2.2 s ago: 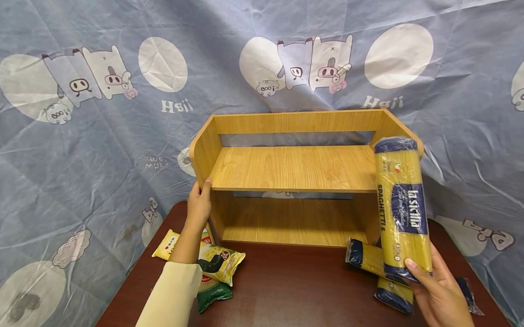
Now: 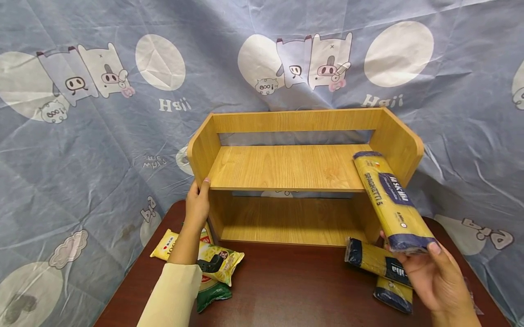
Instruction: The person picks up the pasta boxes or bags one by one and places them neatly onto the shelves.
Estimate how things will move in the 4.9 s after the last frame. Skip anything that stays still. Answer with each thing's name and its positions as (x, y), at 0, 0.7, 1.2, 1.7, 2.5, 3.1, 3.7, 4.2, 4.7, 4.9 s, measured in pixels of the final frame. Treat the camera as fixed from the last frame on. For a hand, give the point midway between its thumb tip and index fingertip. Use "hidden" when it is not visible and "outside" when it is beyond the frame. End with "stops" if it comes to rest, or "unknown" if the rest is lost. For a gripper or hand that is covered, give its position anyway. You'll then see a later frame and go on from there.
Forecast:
yellow spaghetti bag with navy side label: (389, 197) (387, 191) (385, 186) (382, 181) (381, 179) (380, 177) (377, 172) (374, 167) stops
right hand: (423, 227) (413, 221) (410, 215) (406, 207) (404, 214) (403, 210) (398, 202) (394, 197) (394, 203) (395, 209)

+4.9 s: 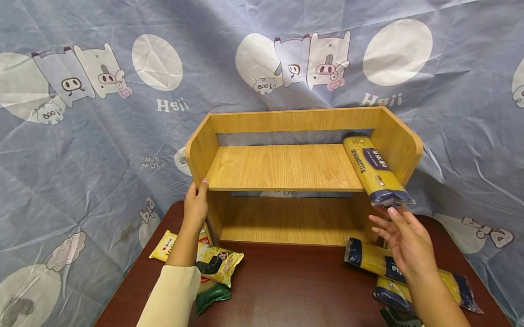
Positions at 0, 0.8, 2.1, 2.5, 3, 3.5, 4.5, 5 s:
yellow spaghetti bag with navy center label: (401, 272) (401, 272) (401, 272) (401, 272) (406, 273) (401, 273) (386, 272) (380, 273)
right hand: (395, 209) (405, 226) (427, 253) (436, 262) (437, 273) (436, 284) (420, 295) (412, 301)

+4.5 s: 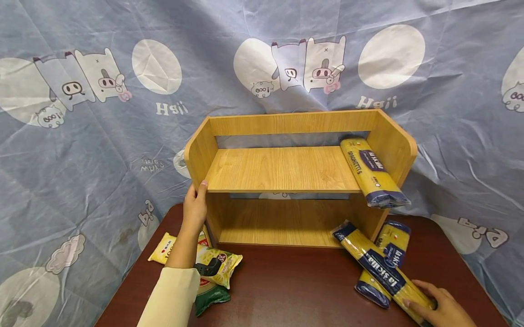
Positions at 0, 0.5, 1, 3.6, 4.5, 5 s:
right hand: (417, 295) (410, 302) (400, 308) unknown

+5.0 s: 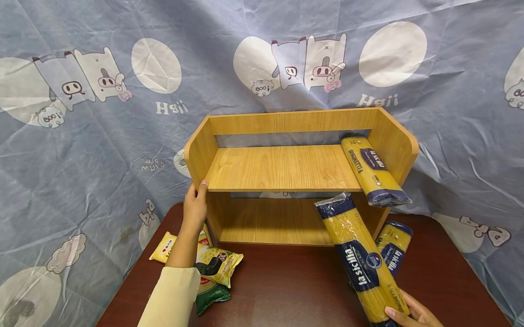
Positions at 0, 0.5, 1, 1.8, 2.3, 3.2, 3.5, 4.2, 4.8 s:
yellow spaghetti bag with navy center label: hidden (361, 255) (359, 247) (355, 236) (353, 229) (349, 220) (348, 216) (350, 207) (349, 200)

